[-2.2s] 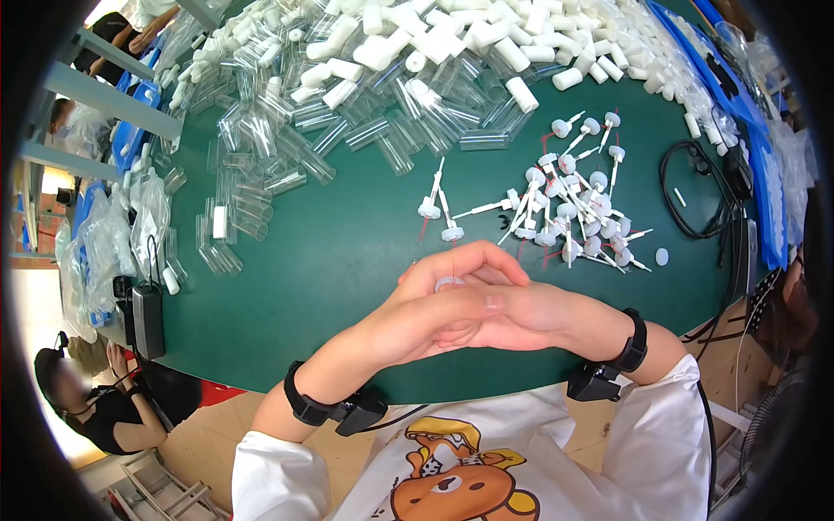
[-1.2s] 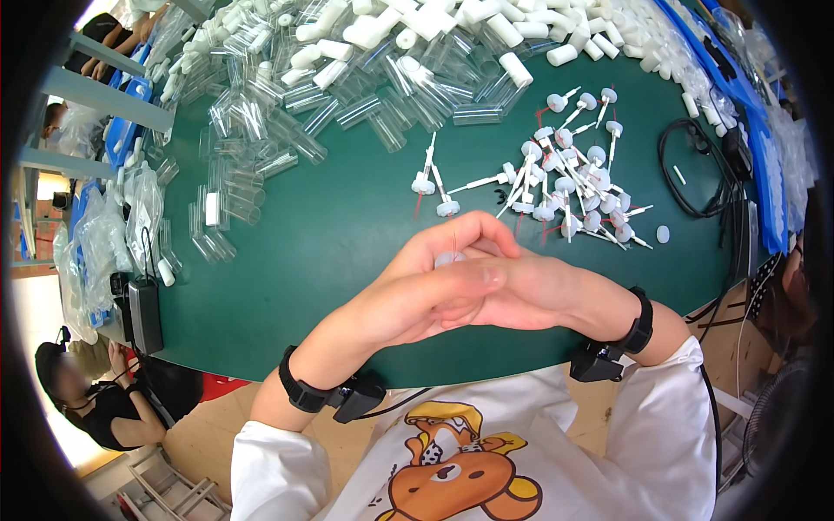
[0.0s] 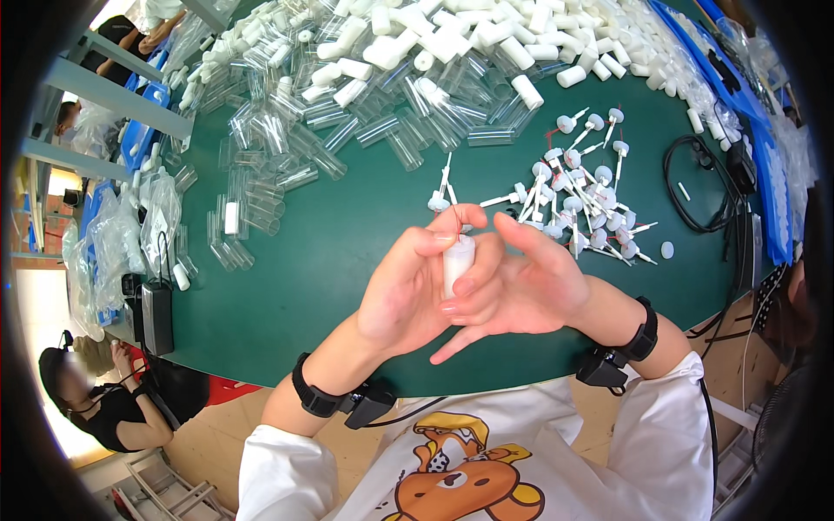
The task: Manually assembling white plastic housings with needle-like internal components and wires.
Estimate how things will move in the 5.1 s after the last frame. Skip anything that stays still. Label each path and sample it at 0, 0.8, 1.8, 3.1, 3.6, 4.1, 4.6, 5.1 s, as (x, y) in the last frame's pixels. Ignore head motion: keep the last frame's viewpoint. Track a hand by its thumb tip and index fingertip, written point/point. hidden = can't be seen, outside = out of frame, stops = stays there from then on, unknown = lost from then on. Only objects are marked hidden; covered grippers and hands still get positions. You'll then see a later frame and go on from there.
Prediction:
assembled white housing with cap, needle and wires: (457, 264) (487, 257) (390, 209) hidden hidden hidden hidden hidden
needle component with round cap and wires: (453, 195) (453, 195) (453, 195) (471, 228) (565, 106) (533, 92) (540, 87) (539, 122)
white cylindrical housing: (526, 92) (526, 92) (526, 92) (526, 92) (526, 92) (526, 92) (544, 100) (490, 148)
left hand: (442, 225)/(497, 225) (498, 263)/(497, 238) (384, 200)/(371, 168) (433, 213)/(459, 222) (421, 206)/(454, 213) (429, 206)/(456, 220) (447, 210)/(468, 230) (440, 201)/(475, 213)
right hand: (497, 214)/(440, 282) (507, 203)/(460, 284) (457, 316)/(469, 315) (481, 245)/(476, 222) (570, 118)/(564, 98) (545, 100)/(537, 88) (549, 89)/(541, 85) (555, 122)/(527, 113)

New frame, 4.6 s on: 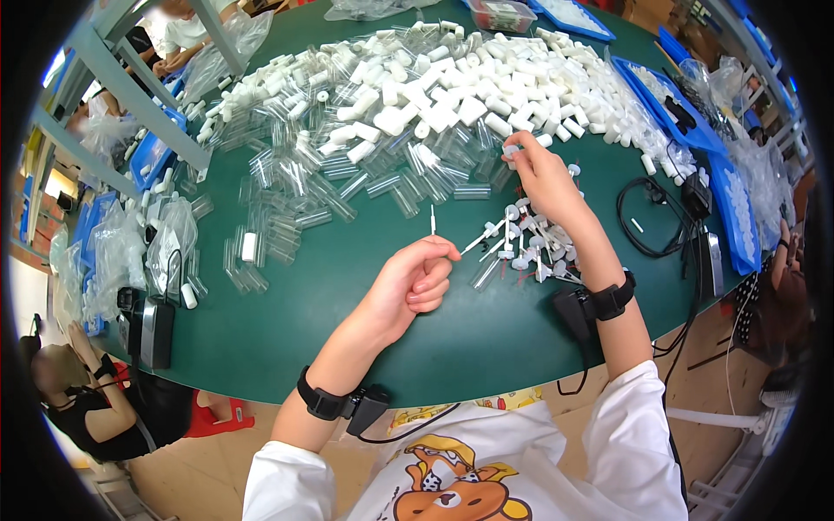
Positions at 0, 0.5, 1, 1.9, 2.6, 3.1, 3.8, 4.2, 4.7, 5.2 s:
needle component with round cap and wires: (511, 151) (506, 177) (496, 206) (506, 207) (497, 233) (487, 230) (477, 240) (471, 249) (475, 250) (468, 252)
white cylindrical housing: (513, 162) (472, 197) (446, 234) (452, 244) (447, 251) (453, 247) (457, 252) (471, 273) (474, 276) (468, 281)
left hand: (439, 245)/(455, 260) (434, 238)/(460, 248) (441, 238)/(448, 228) (439, 238)/(454, 215) (452, 246)/(452, 229) (447, 243)/(453, 225) (455, 246)/(464, 228) (466, 259)/(478, 244) (465, 262)/(482, 251) (465, 271)/(472, 247)
right hand: (518, 152)/(512, 149) (518, 177)/(499, 172) (508, 219)/(489, 200) (523, 198)/(487, 193) (495, 244)/(467, 228) (492, 242)/(469, 222) (480, 259)/(473, 226) (474, 263)/(470, 238) stops

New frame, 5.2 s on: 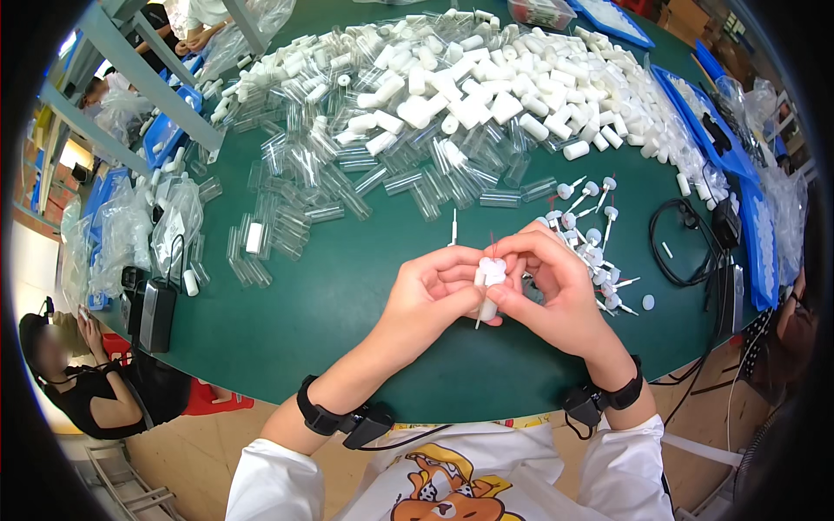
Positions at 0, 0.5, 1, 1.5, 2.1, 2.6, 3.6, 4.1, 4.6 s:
needle component with round cap and wires: (491, 272) (490, 264) (487, 266) (506, 242) (505, 249) (513, 238) (427, 206) (410, 229) (471, 214)
white cylindrical housing: (487, 301) (487, 288) (484, 288) (493, 263) (492, 269) (501, 258) (437, 214) (425, 232) (483, 227)
left hand: (485, 289)/(496, 262) (479, 278)/(481, 248) (474, 278)/(466, 266) (481, 271)/(482, 256) (480, 273)/(480, 260) (473, 265)/(477, 265) (477, 310)/(480, 300) (472, 310)/(478, 297) (447, 273)/(470, 273)
right hand: (494, 288)/(494, 256) (508, 268)/(498, 247) (502, 273)/(495, 250) (511, 260)/(513, 231) (501, 270)/(504, 230) (505, 257)/(493, 243) (430, 225)/(456, 215) (422, 245)/(429, 224) (477, 249)/(472, 195)

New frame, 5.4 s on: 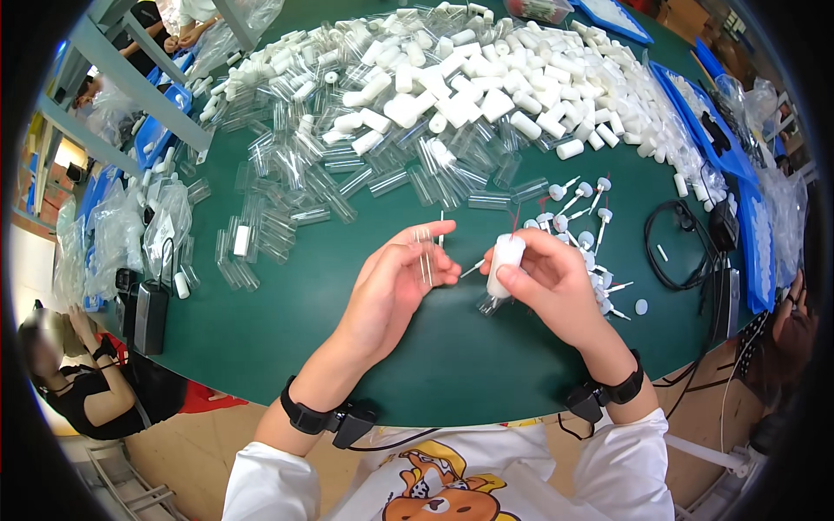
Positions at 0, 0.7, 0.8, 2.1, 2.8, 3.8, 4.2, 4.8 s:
needle component with round cap and wires: (509, 245) (544, 234) (546, 232) (514, 271) (510, 277) (504, 265) (503, 277) (502, 275)
white cylindrical housing: (503, 271) (518, 244) (520, 242) (488, 281) (485, 285) (488, 284) (489, 297) (489, 294)
clear plastic tube: (426, 258) (454, 274) (455, 273) (456, 294) (450, 298) (465, 304) (465, 309) (466, 317)
left hand: (421, 243)/(450, 228) (453, 272)/(476, 265) (452, 272)/(476, 264) (482, 303)/(476, 300) (480, 308)/(479, 305) (472, 287)/(496, 301) (480, 290)/(506, 286) (477, 287)/(506, 285)
right hand: (498, 281)/(489, 257) (515, 256)/(518, 220) (515, 257)/(517, 222) (490, 294)/(490, 269) (488, 301)/(494, 280) (488, 287)/(475, 266) (498, 279)/(478, 271) (506, 272)/(479, 265)

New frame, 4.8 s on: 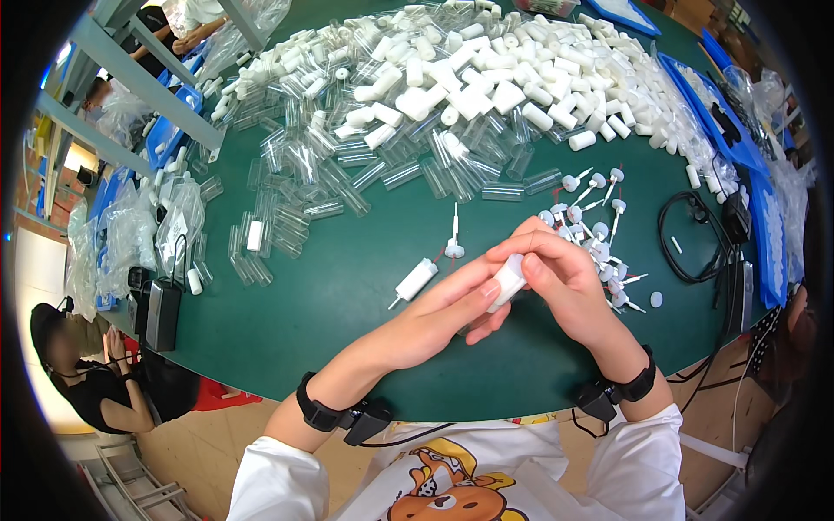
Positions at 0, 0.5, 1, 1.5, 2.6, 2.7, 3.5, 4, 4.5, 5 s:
needle component with round cap and wires: (517, 266) (506, 264) (501, 263) (503, 266) (501, 275) (501, 275) (475, 294) (480, 281) (460, 282) (457, 281)
white cylindrical housing: (504, 285) (497, 290) (494, 290) (494, 293) (486, 306) (486, 306) (465, 316) (468, 307) (455, 303) (452, 299)
clear plastic tube: (481, 311) (482, 319) (482, 319) (483, 321) (474, 323) (474, 323) (461, 322) (466, 313) (454, 308) (451, 304)
left hand: (492, 278)/(521, 277) (489, 276)/(520, 275) (477, 270)/(524, 288) (480, 275)/(507, 309) (489, 278)/(528, 280) (487, 278)/(527, 279) (474, 280)/(508, 299) (482, 265)/(493, 291) (462, 258)/(472, 289) (457, 264)/(476, 286)
right hand: (521, 262)/(494, 256) (519, 267)/(501, 244) (514, 279)/(494, 243) (514, 283)/(497, 249) (504, 298)/(500, 266) (504, 298)/(499, 267) (493, 302)/(480, 284) (534, 250)/(507, 226) (519, 254)/(492, 251) (517, 255)/(493, 254)

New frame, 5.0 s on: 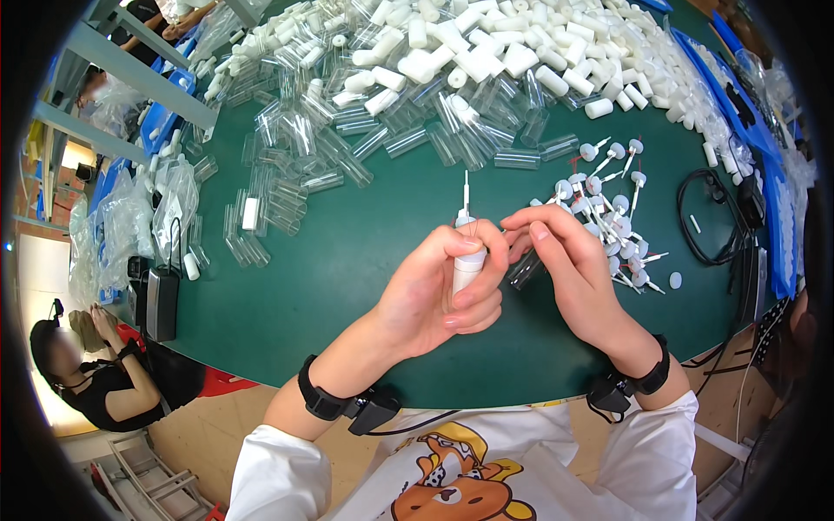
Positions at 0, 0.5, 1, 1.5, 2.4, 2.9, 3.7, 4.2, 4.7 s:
needle component with round cap and wires: (470, 257) (466, 254) (454, 266) (457, 260) (465, 266) (485, 247) (526, 283) (514, 345) (506, 330)
white cylindrical housing: (465, 277) (462, 271) (452, 276) (455, 273) (461, 283) (483, 285) (512, 313) (493, 353) (490, 339)
clear plastic tube: (464, 283) (461, 275) (452, 279) (455, 275) (461, 286) (483, 289) (511, 316) (492, 355) (490, 340)
left hand: (470, 237)/(492, 263) (474, 234)/(493, 257) (470, 247)/(502, 252) (474, 233)/(513, 228) (476, 242)/(515, 230) (490, 239)/(506, 243) (507, 274)/(568, 273) (516, 412)/(562, 359) (539, 361)/(576, 331)
right hand: (536, 228)/(509, 226) (533, 232)/(509, 231) (530, 233)/(509, 233) (530, 234)/(508, 238) (529, 234)/(511, 241) (533, 235)/(509, 243) (524, 281)/(481, 268) (499, 371)/(442, 335) (494, 357)/(453, 304)

